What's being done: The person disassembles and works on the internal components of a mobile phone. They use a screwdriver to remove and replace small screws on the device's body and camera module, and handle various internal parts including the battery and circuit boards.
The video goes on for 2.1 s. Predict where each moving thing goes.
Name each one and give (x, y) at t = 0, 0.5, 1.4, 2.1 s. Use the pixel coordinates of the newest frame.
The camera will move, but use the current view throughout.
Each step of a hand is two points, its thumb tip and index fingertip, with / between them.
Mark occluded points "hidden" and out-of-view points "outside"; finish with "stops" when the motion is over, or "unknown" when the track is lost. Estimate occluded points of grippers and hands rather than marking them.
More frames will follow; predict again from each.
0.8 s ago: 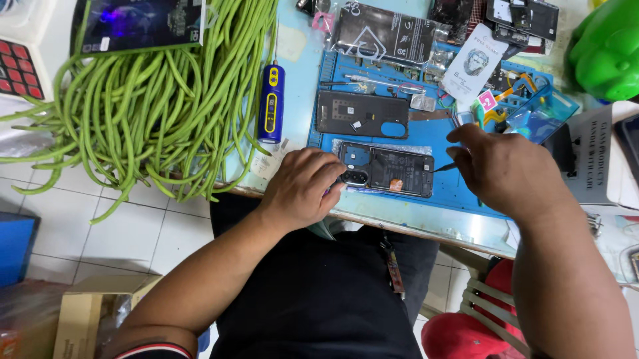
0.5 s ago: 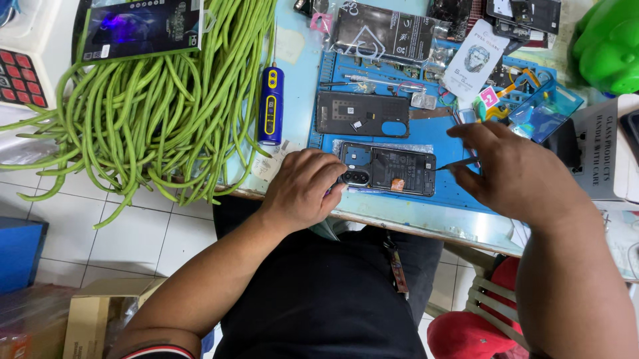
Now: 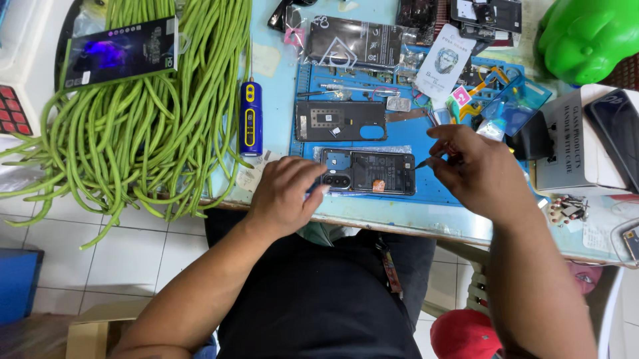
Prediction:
small red-handled screwdriver: (439, 158) (475, 155) (475, 157) (475, 161)
black phone back cover: (340, 121) (349, 110) (351, 112) (354, 114)
left hand: (323, 185)/(322, 164) (332, 123)/(339, 124) (333, 123)/(335, 118) (332, 120)/(336, 118)
right hand: (434, 162)/(438, 136) (469, 155)/(506, 143) stops

